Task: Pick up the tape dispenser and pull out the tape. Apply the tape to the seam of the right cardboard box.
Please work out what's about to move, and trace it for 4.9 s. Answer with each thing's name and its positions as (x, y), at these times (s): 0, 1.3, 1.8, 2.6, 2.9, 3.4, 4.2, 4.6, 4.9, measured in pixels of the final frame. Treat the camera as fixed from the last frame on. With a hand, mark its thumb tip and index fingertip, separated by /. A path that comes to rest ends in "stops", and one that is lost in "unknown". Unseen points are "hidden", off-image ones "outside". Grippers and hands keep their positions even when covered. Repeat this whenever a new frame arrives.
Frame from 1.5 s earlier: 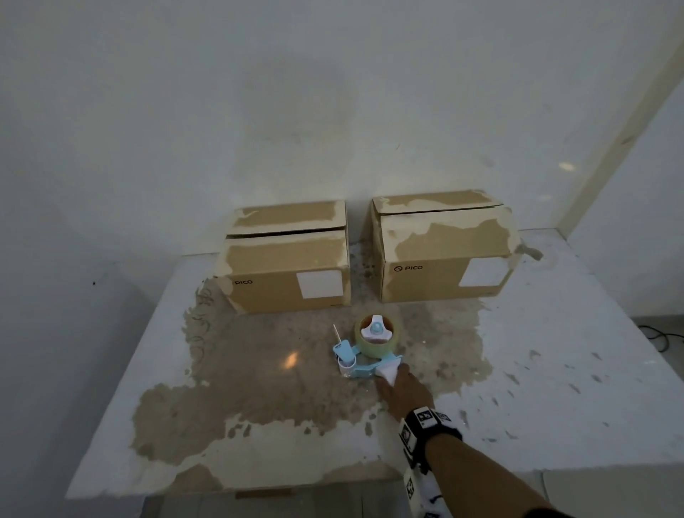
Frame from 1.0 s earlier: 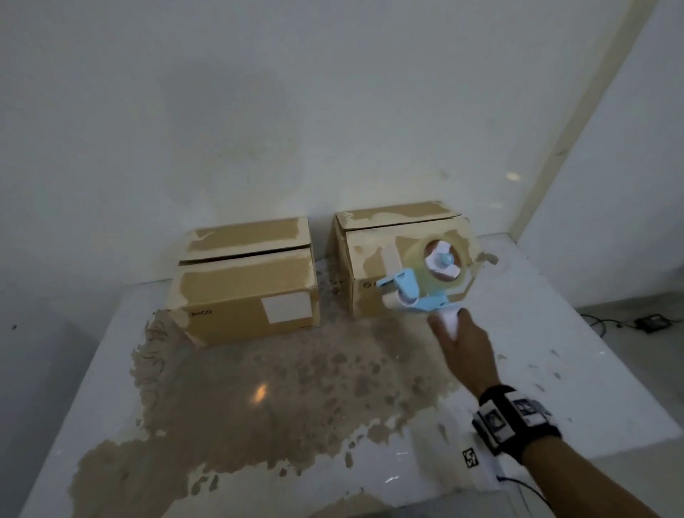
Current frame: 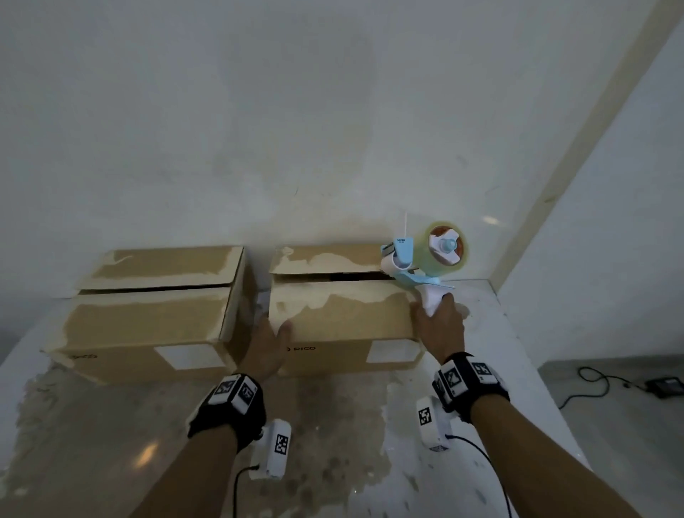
blue and white tape dispenser with tape roll: (429, 264) (482, 361) (437, 363) (370, 372) (351, 377) (325, 388) stops
brown cardboard box with white label: (344, 310) (365, 437) stops
left hand: (288, 319)/(278, 309) (333, 410)/(362, 432) (344, 384)/(361, 409) (286, 380)/(294, 405) (244, 392)/(254, 416) (244, 400)/(246, 426) (247, 406)/(245, 433) (239, 413)/(241, 420) (253, 424)/(263, 400)
right hand: (416, 303)/(436, 302) (460, 421)/(494, 396) (419, 421)/(433, 404) (388, 412)/(390, 412) (378, 415)/(371, 389) (360, 416)/(357, 397) (358, 408)/(355, 392) (350, 420)/(350, 393) (357, 414)/(353, 398)

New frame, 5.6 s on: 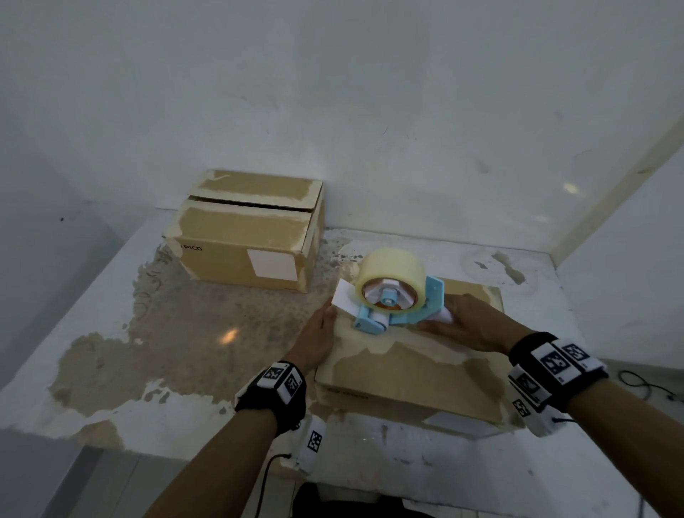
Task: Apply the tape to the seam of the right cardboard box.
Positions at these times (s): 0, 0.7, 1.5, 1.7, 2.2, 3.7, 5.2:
blue and white tape dispenser with tape roll: (390, 300) (421, 308) (463, 323) (465, 325) (531, 341) (541, 341) (606, 380)
left hand: (334, 305)/(344, 298) (338, 303)/(343, 298) (402, 354)/(395, 314) (412, 351)/(405, 313) (411, 350)/(400, 310) (475, 375)/(465, 329) (485, 374)/(487, 336)
right hand: (424, 326)/(414, 315) (451, 335)/(443, 323) (494, 356)/(497, 350) (499, 356)/(494, 347) (563, 374)/(571, 371) (576, 375)/(588, 377) (599, 385)/(606, 389)

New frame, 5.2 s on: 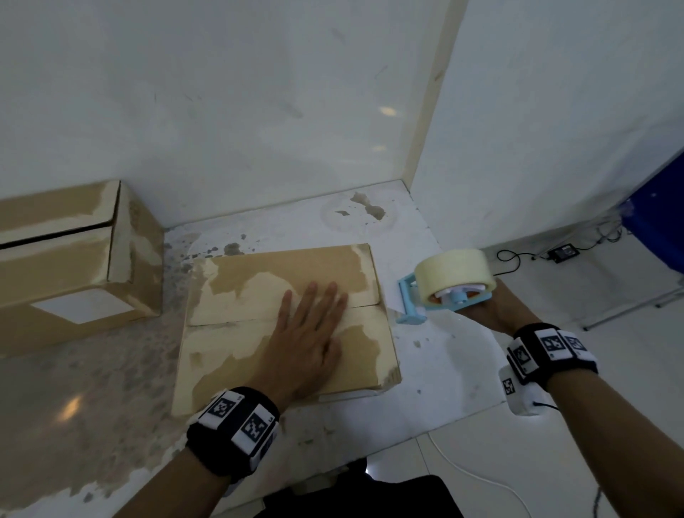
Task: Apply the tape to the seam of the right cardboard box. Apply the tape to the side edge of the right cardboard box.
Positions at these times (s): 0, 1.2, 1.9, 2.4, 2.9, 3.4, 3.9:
blue and white tape dispenser with tape roll: (449, 289) (477, 275) (436, 239) (430, 241) (422, 239) (411, 238) (400, 235)
left hand: (338, 337)/(334, 296) (379, 330)/(391, 304) (365, 216)/(379, 239) (367, 259)/(362, 249) (354, 230)/(352, 238) (352, 219)/(347, 227) (348, 225)/(338, 228)
right hand: (441, 298)/(453, 296) (458, 311)/(473, 329) (420, 276)/(436, 301) (413, 277)/(428, 296) (407, 277)/(413, 313) (396, 275)/(397, 299) (389, 269)/(392, 287)

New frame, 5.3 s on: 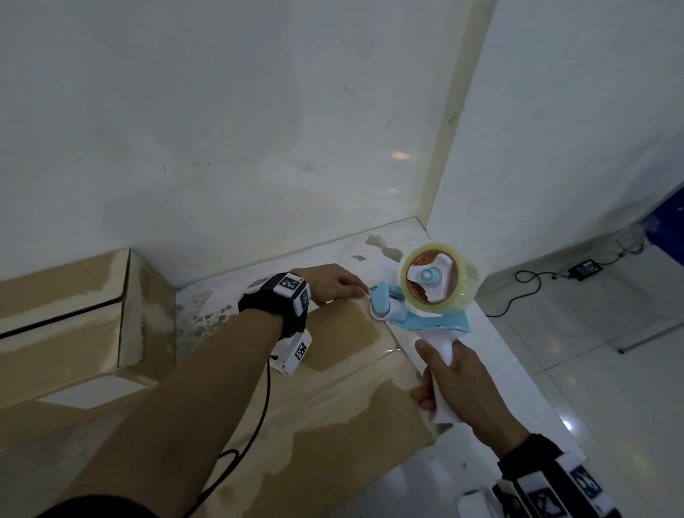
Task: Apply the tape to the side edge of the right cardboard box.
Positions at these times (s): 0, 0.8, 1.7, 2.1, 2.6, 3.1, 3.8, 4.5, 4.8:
blue and white tape dispenser with tape roll: (426, 300) (447, 331) (463, 363) (519, 428) (530, 485) outside (478, 418) (470, 409) (464, 399)
left hand: (366, 288)/(369, 289) (359, 292)/(367, 299) (365, 313)/(369, 316) (366, 311)/(370, 311) (367, 313)/(370, 312) (367, 312)/(369, 313) (406, 425)/(419, 419) (427, 479)/(428, 459) (416, 477)/(431, 457)
right hand: (419, 342)/(425, 364) (442, 377)/(450, 405) (448, 413)/(452, 439) (502, 482)/outside outside outside (450, 448)/(436, 448) (451, 442)/(435, 432) (448, 435)/(432, 427)

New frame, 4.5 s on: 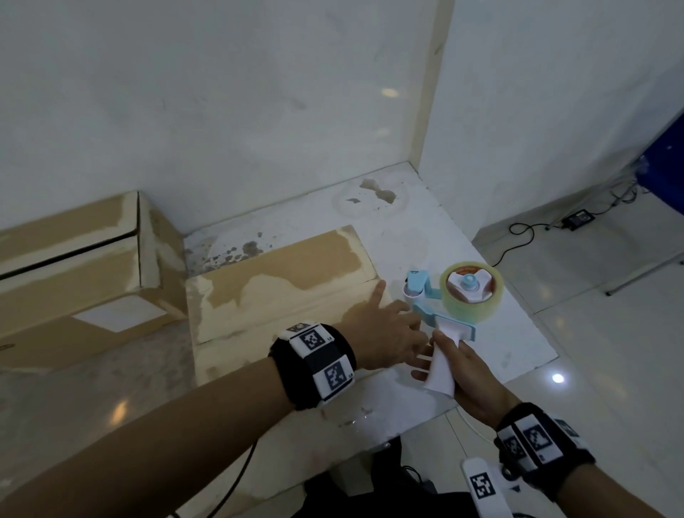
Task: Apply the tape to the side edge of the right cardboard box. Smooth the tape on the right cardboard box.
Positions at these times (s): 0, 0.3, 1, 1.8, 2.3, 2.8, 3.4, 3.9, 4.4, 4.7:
blue and white tape dispenser with tape roll: (453, 307) (448, 300) (451, 268) (449, 272) (447, 242) (224, 251) (0, 348) outside (9, 364) (23, 372)
left hand: (414, 357)/(416, 346) (406, 359)/(419, 347) (358, 240)/(351, 224) (354, 222)/(356, 232) (317, 225)/(321, 225) (255, 269)/(266, 263) (21, 381)/(45, 341) outside/(3, 383) (60, 400)/(81, 381) (48, 396)/(111, 410)
right hand: (436, 332)/(423, 330) (433, 329)/(421, 328) (414, 326)/(424, 321) (401, 326)/(421, 325) (424, 291)/(426, 309) (276, 316)/(282, 291) (134, 229)/(135, 287) (107, 311)/(114, 321) (131, 296)/(120, 308) (139, 292)/(147, 293)

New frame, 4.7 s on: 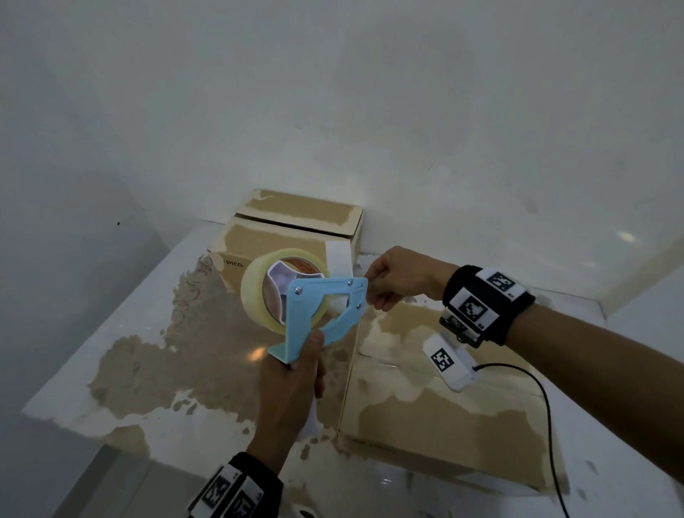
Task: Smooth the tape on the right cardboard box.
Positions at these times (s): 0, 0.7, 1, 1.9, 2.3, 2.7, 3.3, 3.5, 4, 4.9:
blue and white tape dispenser with tape roll: (303, 303) (320, 324) (321, 326) (323, 326) (325, 326) (327, 326) (331, 324) (331, 324) (312, 364) (284, 477)
left hand: (318, 330)/(320, 362) (338, 333)/(352, 355) (339, 333)/(351, 348) (341, 332)/(355, 353) (342, 332)/(356, 353) (345, 332)/(357, 351) (350, 332)/(363, 352) (350, 331)/(361, 349) (326, 376)/(341, 402) (292, 509)/outside
right hand: (369, 290)/(368, 292) (364, 288)/(358, 293) (365, 293)/(363, 296) (373, 290)/(365, 296) (375, 301)/(364, 309) (388, 301)/(378, 299) (383, 299)/(373, 304) (383, 299)/(371, 306) (379, 301)/(371, 307) (378, 300)/(371, 303)

